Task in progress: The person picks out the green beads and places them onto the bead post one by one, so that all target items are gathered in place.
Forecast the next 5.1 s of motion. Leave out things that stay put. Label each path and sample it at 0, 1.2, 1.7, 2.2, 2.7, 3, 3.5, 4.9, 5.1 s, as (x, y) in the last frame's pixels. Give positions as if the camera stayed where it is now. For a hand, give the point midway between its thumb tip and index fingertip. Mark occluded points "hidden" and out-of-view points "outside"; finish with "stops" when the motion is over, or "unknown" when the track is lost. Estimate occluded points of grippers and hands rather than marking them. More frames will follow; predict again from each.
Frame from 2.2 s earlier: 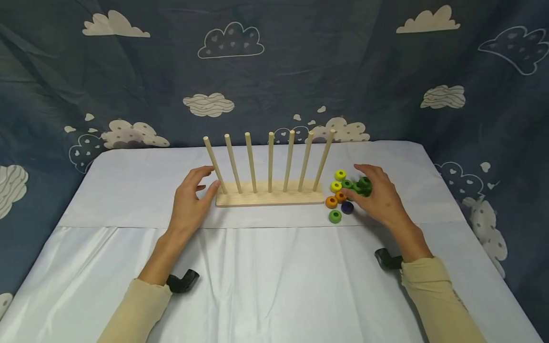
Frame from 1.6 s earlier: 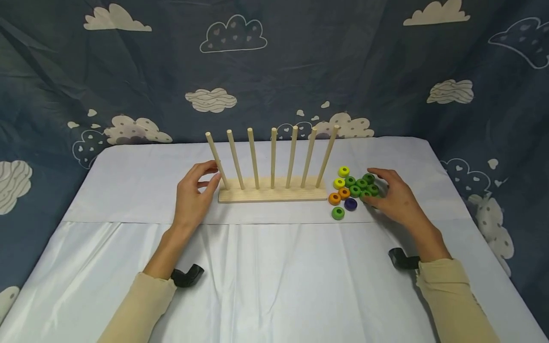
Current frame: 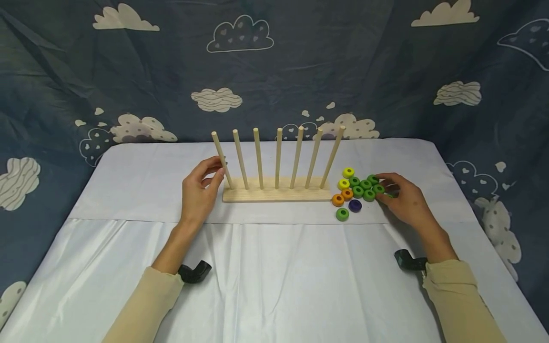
green wooden bead: (378, 190) (376, 177) (373, 172) (369, 167) (365, 163) (361, 160) (353, 158) (334, 155) (330, 153)
right hand: (383, 185) (381, 175) (378, 170) (373, 166) (370, 162) (368, 160) (360, 157) (343, 156) (340, 155)

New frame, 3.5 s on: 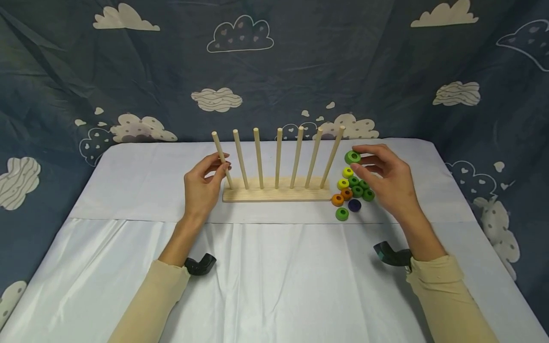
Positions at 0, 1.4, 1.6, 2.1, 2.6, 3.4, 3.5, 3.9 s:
green wooden bead: (353, 158) (334, 155) (330, 153) (324, 149) (317, 147) (306, 139) (305, 136) (305, 131)
right hand: (359, 157) (343, 156) (340, 154) (334, 151) (327, 149) (316, 142) (315, 140) (314, 135)

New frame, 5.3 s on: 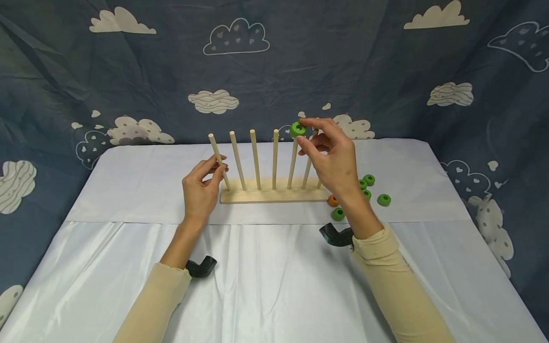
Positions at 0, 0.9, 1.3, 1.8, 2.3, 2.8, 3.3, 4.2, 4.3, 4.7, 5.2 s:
green wooden bead: (298, 130) (289, 186) stops
right hand: (306, 132) (309, 136) (320, 140) (326, 147) (334, 154) (336, 161) (337, 166) (343, 174) (344, 175) (344, 177) (345, 185)

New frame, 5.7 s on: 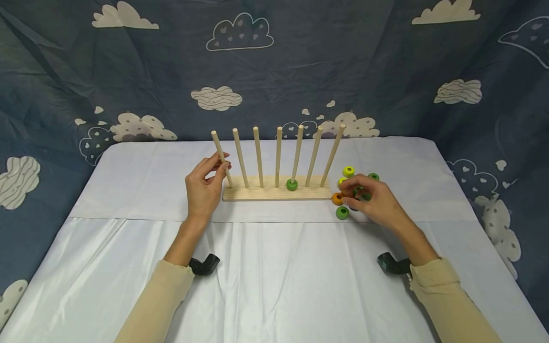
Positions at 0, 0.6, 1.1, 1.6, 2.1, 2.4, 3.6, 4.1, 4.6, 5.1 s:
green wooden bead: (342, 212) (342, 212) (342, 212) (342, 212) (342, 213) (343, 206) (343, 184) (338, 179) (335, 174) (331, 167)
right hand: (347, 194) (348, 203) (346, 210) (346, 212) (346, 212) (348, 205) (348, 184) (343, 180) (339, 174) (336, 166)

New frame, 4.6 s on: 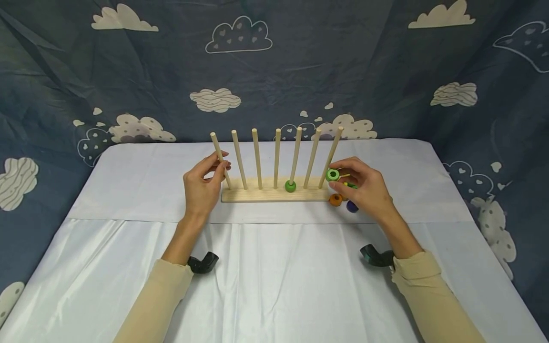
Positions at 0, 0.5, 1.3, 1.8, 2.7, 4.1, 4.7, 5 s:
green wooden bead: (333, 175) (329, 168) (325, 159) (320, 153) (311, 143) (305, 128) (301, 127) (300, 127)
right hand: (337, 175) (334, 167) (334, 161) (328, 155) (320, 146) (313, 131) stops

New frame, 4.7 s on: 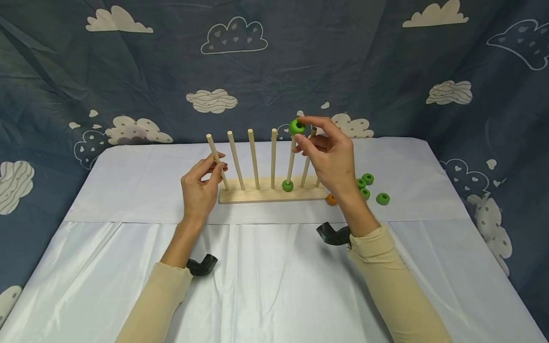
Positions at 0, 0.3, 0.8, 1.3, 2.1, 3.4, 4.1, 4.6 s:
green wooden bead: (297, 127) (296, 127) (294, 129) (288, 180) stops
right hand: (305, 130) (305, 130) (306, 133) (309, 136) (326, 147) (347, 158) (356, 165) (364, 170)

